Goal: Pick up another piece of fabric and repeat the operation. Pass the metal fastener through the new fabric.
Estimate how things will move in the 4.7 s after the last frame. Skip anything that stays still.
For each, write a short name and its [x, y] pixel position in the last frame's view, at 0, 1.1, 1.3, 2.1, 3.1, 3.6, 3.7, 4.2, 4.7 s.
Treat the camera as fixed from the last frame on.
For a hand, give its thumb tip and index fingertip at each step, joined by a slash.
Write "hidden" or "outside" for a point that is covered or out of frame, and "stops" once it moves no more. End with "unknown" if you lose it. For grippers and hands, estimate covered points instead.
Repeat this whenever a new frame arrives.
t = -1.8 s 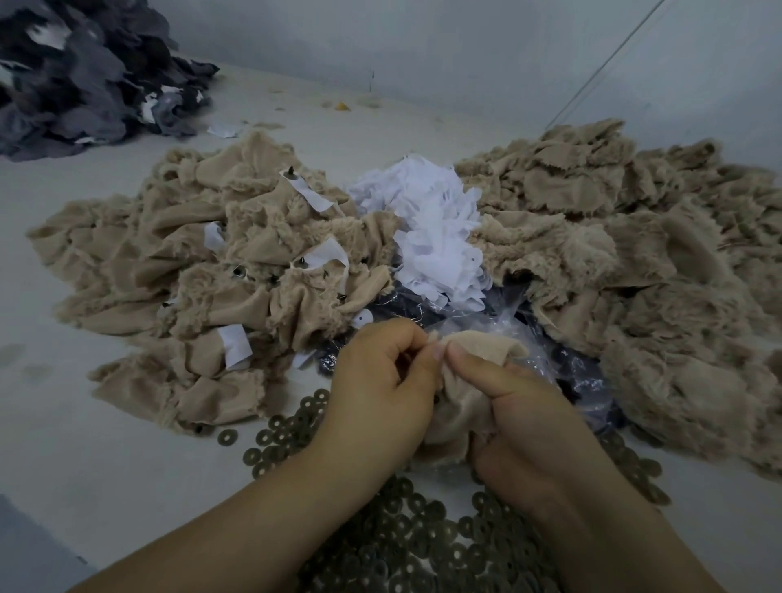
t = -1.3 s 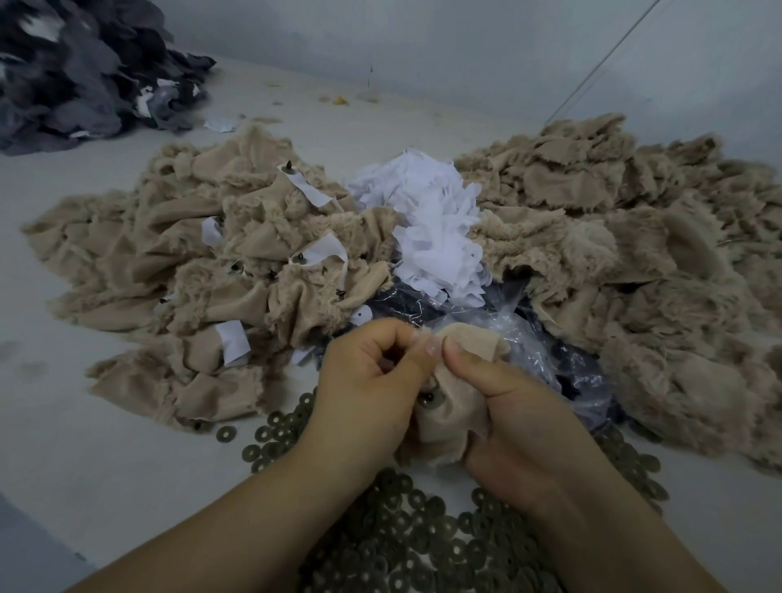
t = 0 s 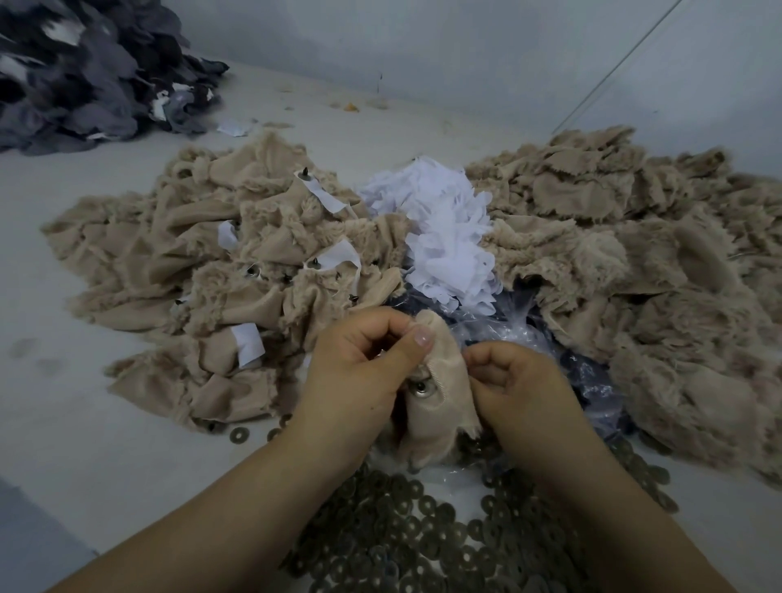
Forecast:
tan plush fabric piece: [437, 391] [467, 390] [470, 389] [471, 401] [479, 404] stops
left hand: [429, 331]/[431, 349] [455, 348]/[453, 348] [454, 348]/[453, 350] [451, 352]/[455, 365] [458, 356]/[456, 378] [463, 350]/[459, 371] [461, 351]/[458, 376] [457, 354]/[456, 373] [457, 355]/[457, 377]
right hand: [448, 376]/[448, 371] [445, 369]/[443, 351] [446, 366]/[451, 343] [467, 360]/[452, 360] [467, 357]/[465, 356] [471, 353]/[467, 351] [468, 353]/[464, 350] [464, 351]/[461, 344] [471, 354]/[458, 347]

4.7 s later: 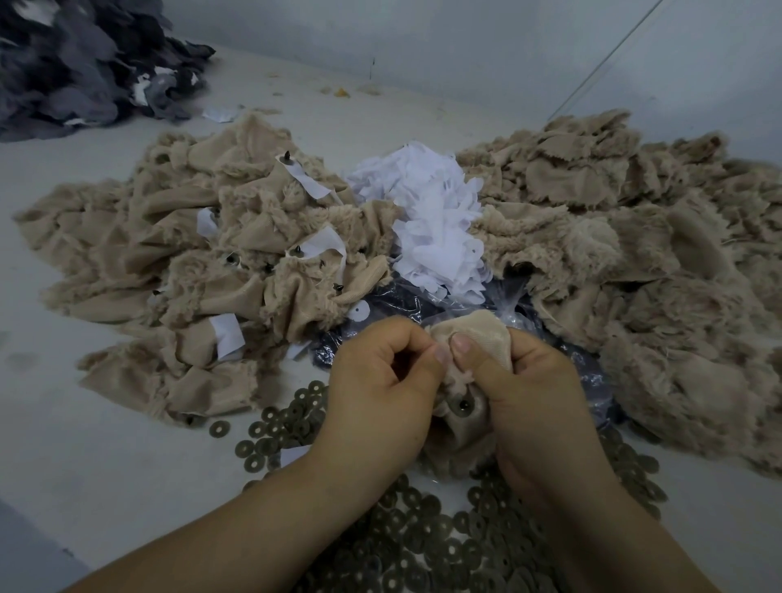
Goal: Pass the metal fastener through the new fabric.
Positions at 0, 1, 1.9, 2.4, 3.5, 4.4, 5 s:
tan plush fabric piece: [467, 394] [464, 391] [462, 389] [462, 389] [467, 377] [476, 381] [475, 380]
left hand: [442, 345]/[442, 367] [452, 326]/[451, 355] [446, 335]/[445, 345] [424, 324]/[436, 340] [439, 332]/[438, 343] [450, 336]/[449, 356] [449, 334]/[452, 351]
right hand: [455, 343]/[443, 336] [451, 328]/[414, 333] [454, 329]/[417, 334] [454, 333]/[416, 331] [461, 353]/[433, 328] [458, 348]/[449, 337] [462, 355]/[470, 334]

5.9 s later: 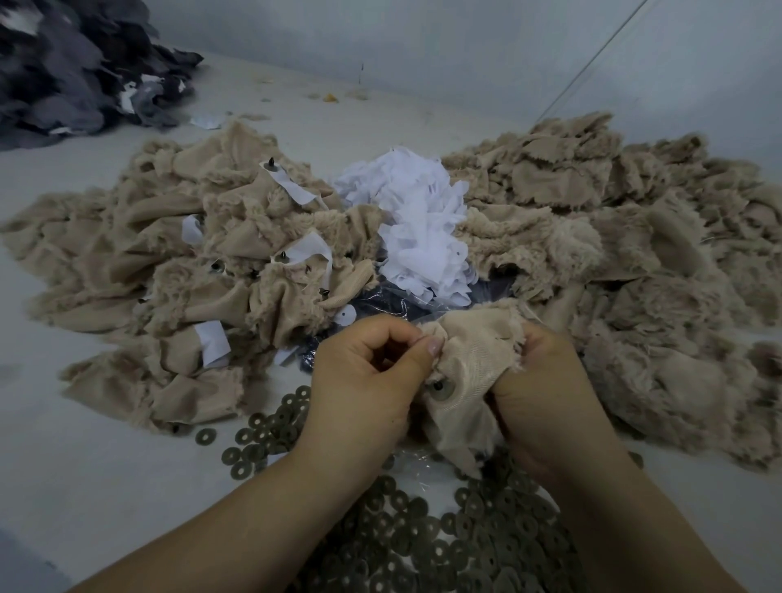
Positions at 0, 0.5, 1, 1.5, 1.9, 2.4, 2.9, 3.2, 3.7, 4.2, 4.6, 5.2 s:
tan plush fabric piece: [468, 384] [465, 386] [463, 393] [463, 395] [464, 394] [459, 395] [450, 402] [442, 402] [439, 402] [443, 407] [450, 416] [438, 407]
small rounded white scrap: hidden hidden hidden hidden hidden hidden hidden hidden hidden [446, 314] [358, 545] [358, 545]
left hand: [439, 339]/[439, 347] [441, 338]/[430, 353] [442, 338]/[441, 349] [441, 337]/[436, 352] [439, 339]/[437, 353] [433, 342]/[430, 346] [444, 351]/[446, 337] [430, 277]/[431, 245] [417, 290]/[424, 288] [439, 308]/[446, 315] [452, 371]/[448, 398] [442, 272]/[441, 278]
right hand: [444, 350]/[446, 329] [469, 304]/[433, 336] [453, 336]/[444, 338] [459, 329]/[457, 335] [461, 325]/[457, 329] [457, 331]/[454, 340] [447, 348]/[440, 322] [454, 342]/[448, 324] [450, 346]/[443, 332] [448, 347]/[452, 312] [449, 350]/[454, 320] [452, 354]/[452, 315]

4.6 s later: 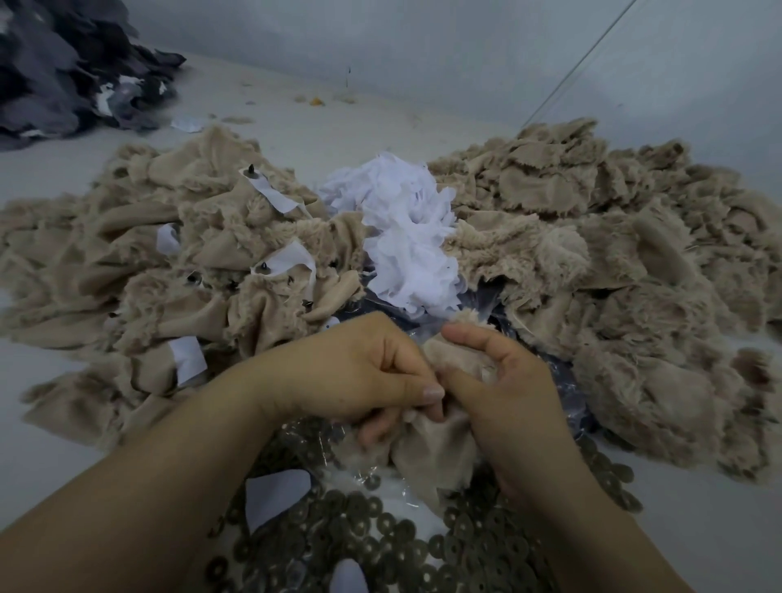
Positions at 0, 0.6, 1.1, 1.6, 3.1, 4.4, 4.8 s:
tan plush fabric piece: [437, 434] [425, 425] [424, 424] [425, 422] [431, 438] [423, 424] [422, 425]
left hand: [439, 389]/[435, 416] [428, 284]/[427, 289] [437, 324]/[440, 322] [422, 315]/[443, 260] [452, 350]/[465, 335] [404, 292]/[427, 267] [408, 287]/[410, 295]
right hand: [436, 364]/[441, 334] [439, 368]/[438, 328] [437, 362]/[450, 300] [438, 363]/[436, 343] [446, 364]/[431, 346] [444, 365]/[437, 359] [438, 368]/[430, 362]

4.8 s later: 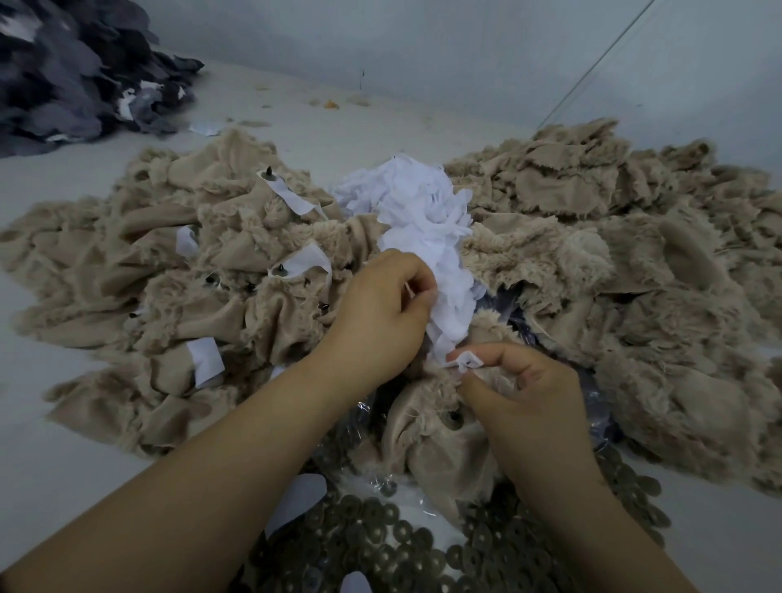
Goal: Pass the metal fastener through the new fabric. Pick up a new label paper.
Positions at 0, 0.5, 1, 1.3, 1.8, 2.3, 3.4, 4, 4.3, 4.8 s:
tan plush fabric piece: [440, 432] [438, 436] [438, 435] [437, 427] [433, 433] [423, 425] [418, 436] [414, 428] [410, 431] [422, 436]
white label strip with holes: hidden hidden hidden hidden hidden hidden [440, 332] [420, 351] [408, 358] [418, 334]
bunch of white labels: [420, 235] [422, 240] [417, 236] [416, 219] [413, 228] stops
left hand: [425, 289]/[428, 298] [393, 253]/[398, 265] [446, 317]/[443, 326] [424, 262]/[421, 269] [411, 297]/[412, 300] [437, 323]/[435, 309] [414, 326]/[434, 312] [384, 321]/[419, 285] [360, 298]/[397, 290] [398, 309]/[395, 327]
right hand: [457, 373]/[449, 367] [457, 383]/[450, 371] [458, 377]/[449, 362] [453, 380]/[459, 359] [435, 376]/[454, 321] [427, 351]/[430, 327] [421, 366]/[445, 306] [422, 378]/[416, 360] [415, 382]/[409, 358] [438, 367]/[434, 362]

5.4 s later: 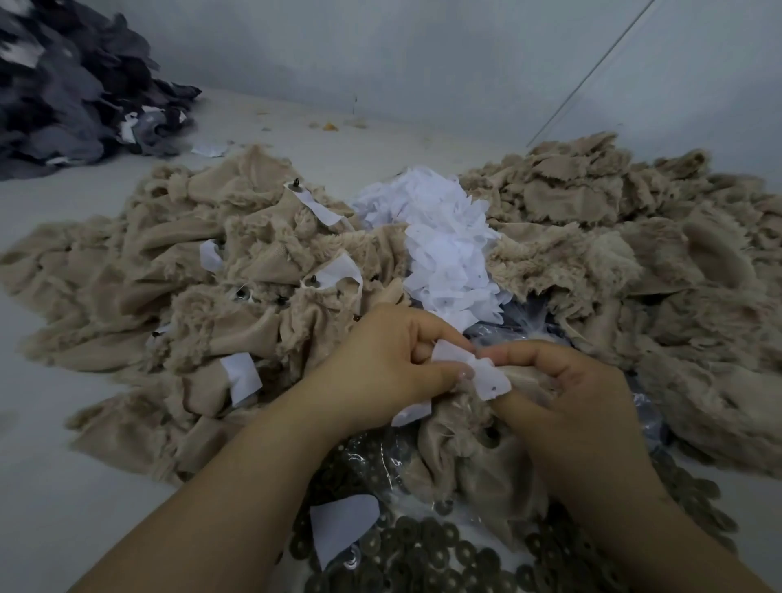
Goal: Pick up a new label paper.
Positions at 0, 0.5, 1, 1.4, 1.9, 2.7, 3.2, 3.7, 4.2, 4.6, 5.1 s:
tan plush fabric piece: [479, 450] [508, 440] [486, 448] [494, 464] [461, 462] [458, 462] [460, 452] [467, 461] [467, 450] [466, 448] [463, 455]
white label strip with holes: [462, 364] [448, 488] [412, 353] [455, 416] [524, 422] [487, 426] [506, 406] [525, 419] [505, 408] [513, 406] [517, 412]
left hand: [469, 361]/[481, 354] [448, 456]/[474, 463] [414, 292]/[413, 316] [485, 348]/[476, 368] [463, 379]/[494, 369] [431, 323]/[463, 284] [459, 335]/[461, 352] [483, 361]/[481, 372] [463, 355]/[464, 367] [470, 353]/[456, 371] [479, 376]/[487, 364]
right hand: [476, 370]/[474, 367] [495, 383]/[501, 382] [484, 388]/[490, 386] [479, 383]/[480, 347] [468, 402]/[470, 388] [491, 410]/[482, 397] [478, 391]/[495, 372] [488, 390]/[498, 372] [487, 388]/[495, 368] [481, 384]/[496, 361] [479, 384]/[496, 369]

